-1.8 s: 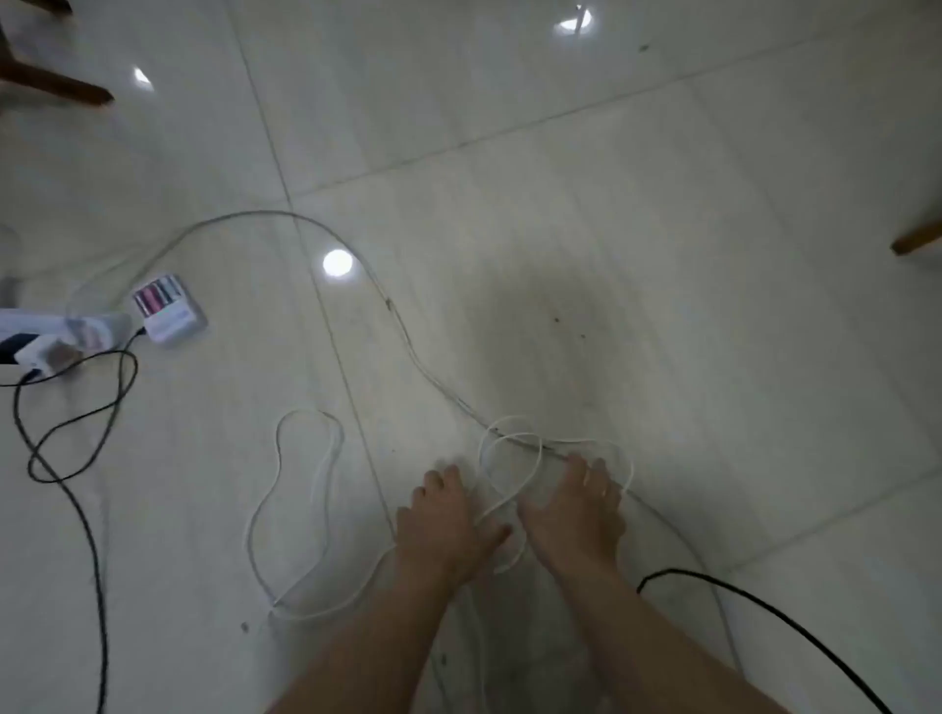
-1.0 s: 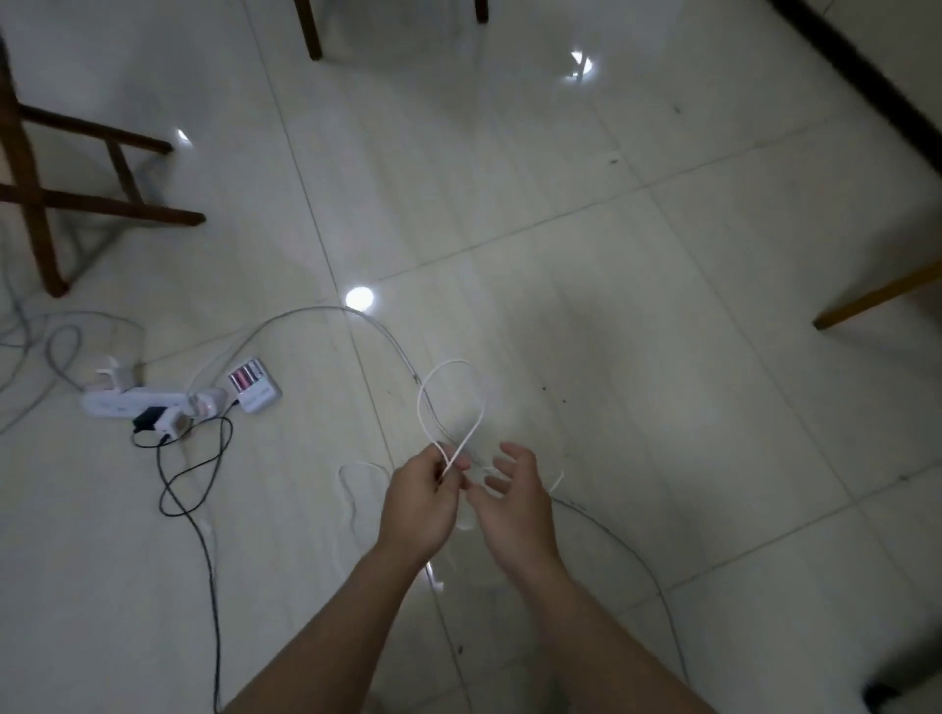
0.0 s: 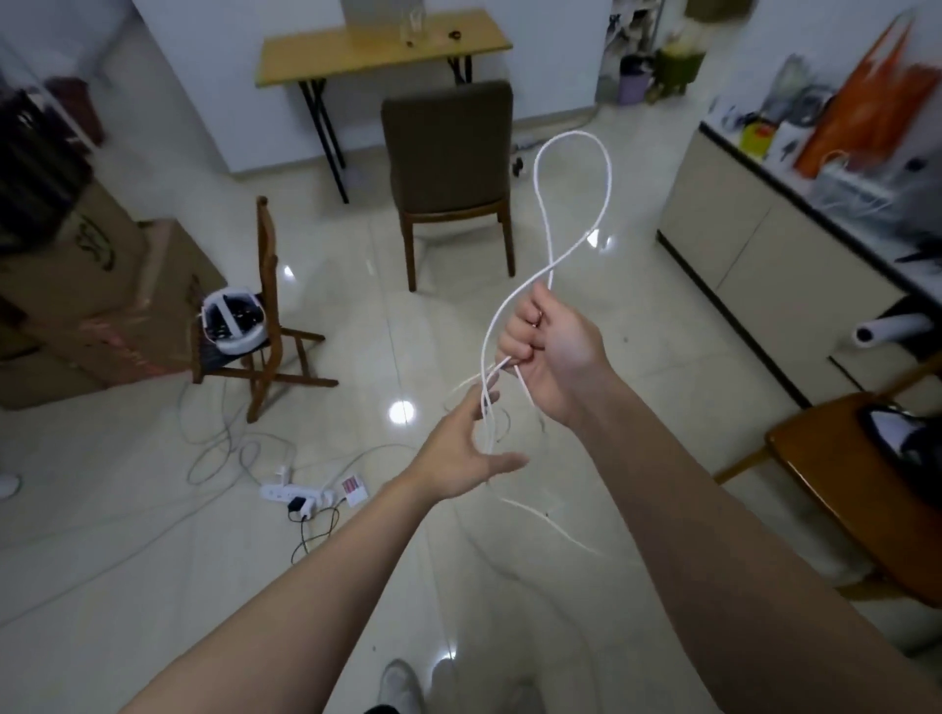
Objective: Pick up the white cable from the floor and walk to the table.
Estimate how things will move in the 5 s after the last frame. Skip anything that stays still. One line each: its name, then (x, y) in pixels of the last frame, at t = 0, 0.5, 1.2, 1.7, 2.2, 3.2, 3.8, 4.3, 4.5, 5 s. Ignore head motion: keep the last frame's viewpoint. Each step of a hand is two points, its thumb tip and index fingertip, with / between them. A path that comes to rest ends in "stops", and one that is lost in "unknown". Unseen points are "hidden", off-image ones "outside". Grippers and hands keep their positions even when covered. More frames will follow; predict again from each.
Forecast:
long white cable: (508, 353) (490, 243) (525, 182) (559, 93) (541, 25) outside outside outside outside outside
left hand: (533, 461)/(507, 366) (497, 311)/(493, 341) (504, 180)/(504, 170) (557, 92)/(532, 100) (543, 32)/(527, 42) outside outside outside outside outside
right hand: (534, 287)/(537, 322) (527, 162)/(519, 182) (543, 125)/(539, 152) (572, 67)/(591, 72) (539, 34)/(548, 39) outside outside outside outside outside

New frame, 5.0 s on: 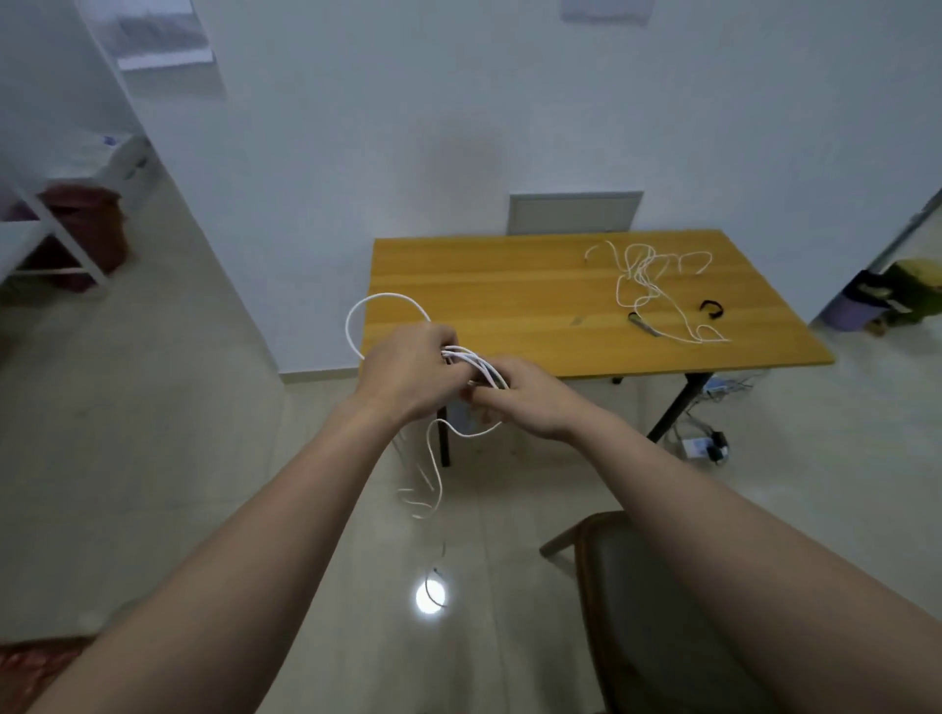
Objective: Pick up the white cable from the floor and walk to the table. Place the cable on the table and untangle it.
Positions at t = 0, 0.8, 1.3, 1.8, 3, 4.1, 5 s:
long white cable: (465, 361) (505, 222) (562, 174) (595, 173) (626, 264) (644, 242) (628, 234)
left hand: (457, 364)/(444, 370) (504, 224)/(496, 223) (559, 178)/(552, 178) (604, 176)/(600, 163) (629, 274)/(625, 250) (633, 267)/(633, 276) (589, 223)/(586, 235)
right hand: (462, 391)/(450, 386) (502, 232)/(497, 237) (562, 188)/(558, 185) (601, 184)/(601, 174) (630, 272)/(630, 254) (666, 268)/(693, 241) (675, 261)/(680, 267)

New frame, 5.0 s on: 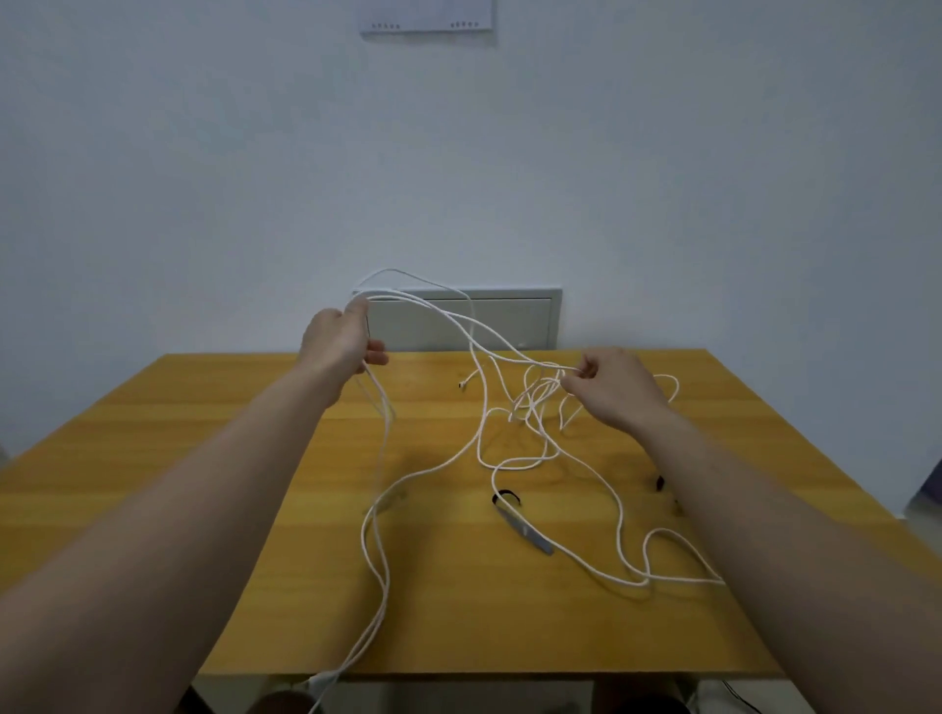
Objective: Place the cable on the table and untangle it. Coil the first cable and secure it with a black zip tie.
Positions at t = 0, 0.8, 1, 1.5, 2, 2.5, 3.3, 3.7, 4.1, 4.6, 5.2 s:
long white cable: (449, 321) (445, 366) (438, 351) (378, 460) (387, 468) (404, 454) (409, 451) (403, 434) (396, 433) (399, 446) (375, 441)
left hand: (355, 296)/(364, 322) (410, 395)/(396, 324) (433, 406)/(416, 384) (363, 512)/(370, 509) (389, 520)/(377, 502) (332, 512)/(336, 500) (318, 446)/(322, 438) (374, 382)/(356, 369) (387, 387)/(391, 361) (395, 410)/(405, 398) (322, 361)/(324, 393)
right hand: (566, 379)/(578, 392) (560, 334)/(535, 317) (582, 315)/(569, 293) (458, 473)/(471, 470) (403, 488)/(392, 509) (479, 414)/(445, 430) (499, 427)/(486, 445) (448, 440)/(509, 358) (406, 460)/(416, 439) (416, 504)/(423, 488) (389, 432)/(403, 394)

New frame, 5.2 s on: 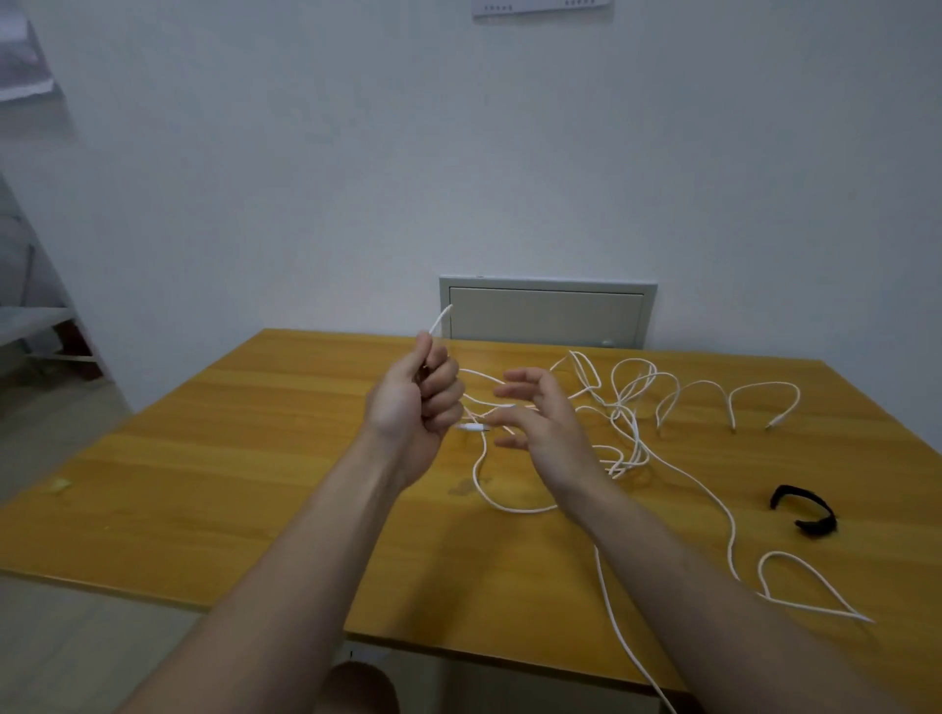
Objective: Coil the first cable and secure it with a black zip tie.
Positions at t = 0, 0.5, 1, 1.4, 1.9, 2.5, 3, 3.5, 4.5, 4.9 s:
long white cable: (480, 420) (507, 411) (492, 409) (478, 421) (477, 423) (503, 426) (511, 429) (483, 424) (552, 400) (562, 334)
left hand: (432, 335)/(435, 366) (445, 280)/(502, 301) (410, 247)/(438, 226) (415, 279)/(436, 239) (386, 362)/(408, 283) (439, 417)/(483, 414) (447, 441)/(511, 433) (416, 338)/(426, 256) (457, 312)/(429, 324) (398, 188)/(388, 212)
right hand: (490, 412)/(505, 376) (486, 290)/(496, 336) (484, 348)/(457, 356) (474, 387)/(453, 404) (472, 414)/(453, 419) (474, 359)/(490, 379) (474, 338)/(526, 369) (471, 381)/(464, 401) (592, 337)/(597, 376) (642, 270)/(646, 307)

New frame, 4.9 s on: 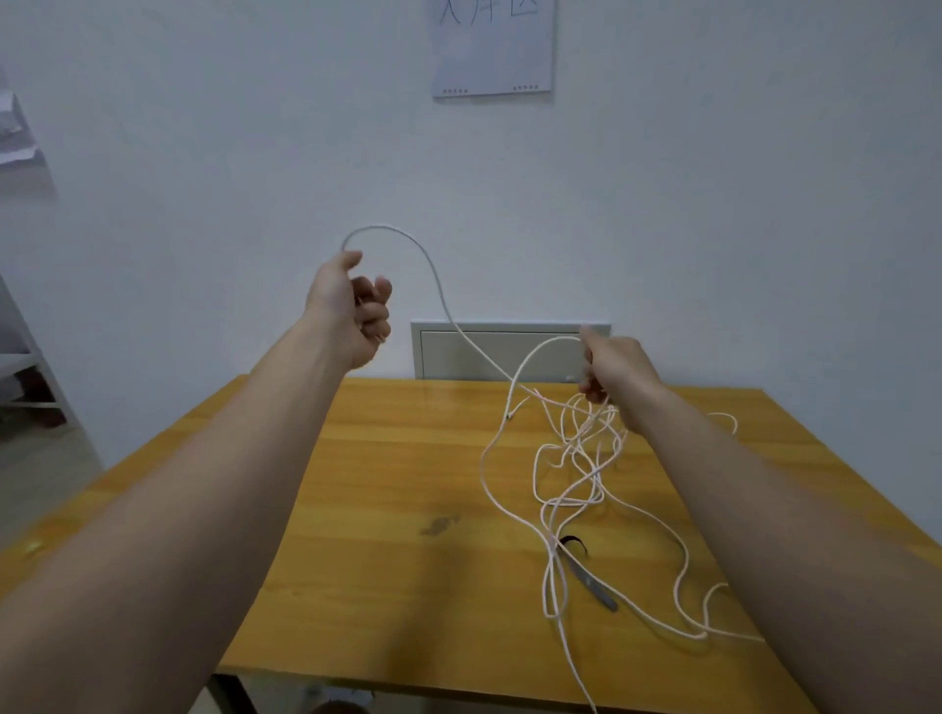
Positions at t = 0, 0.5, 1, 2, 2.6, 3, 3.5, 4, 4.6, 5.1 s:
long white cable: (512, 386) (521, 422) (445, 378) (511, 368) (530, 460) (519, 488) (458, 459) (444, 469) (455, 444) (449, 453)
left hand: (363, 262)/(353, 287) (496, 298)/(489, 357) (425, 268)/(427, 289) (446, 290)/(455, 326) (477, 374)/(461, 389) (486, 413)/(455, 434) (440, 410)/(469, 396) (427, 440)/(433, 400) (451, 461)/(456, 470) (445, 425)/(465, 433)
right hand: (580, 326)/(584, 359) (523, 316)/(527, 354) (470, 428)/(471, 438) (702, 295)/(695, 275) (479, 349)/(488, 350) (485, 366)/(497, 384) (474, 432)/(465, 453) (455, 476)/(438, 480) (455, 441)/(462, 446) (468, 433)/(455, 437)

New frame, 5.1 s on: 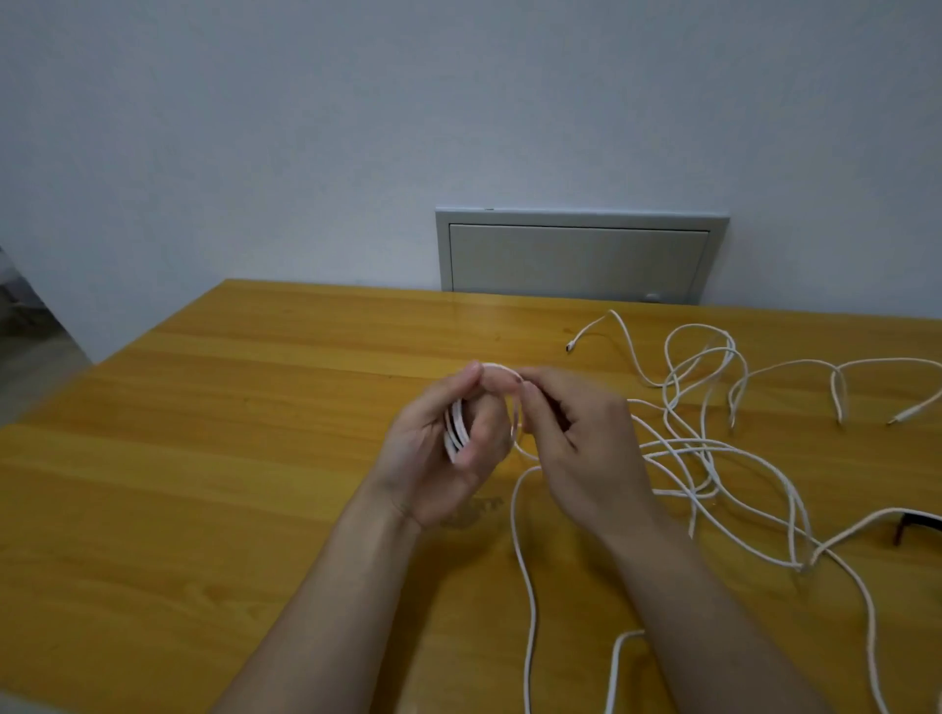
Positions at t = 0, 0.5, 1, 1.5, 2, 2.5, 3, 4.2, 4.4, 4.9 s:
long white cable: (493, 415) (477, 413) (486, 394) (528, 314) (661, 180) (631, 239) (591, 373) (673, 120) (650, 115) outside
left hand: (487, 369)/(524, 388) (456, 378)/(476, 328) (493, 368)/(510, 381) (575, 331)/(441, 327) (383, 37)/(246, 117) (96, 76)/(28, 128) outside (707, 38)/(683, 153) outside/(664, 1) outside
right hand: (524, 383)/(503, 386) (493, 434)/(504, 457) (523, 425)/(507, 402) (595, 337)/(581, 308) (760, 308)/(729, 236) outside (718, 277)/(721, 205) outside (670, 21)/(699, 49) (804, 160)/(816, 203)

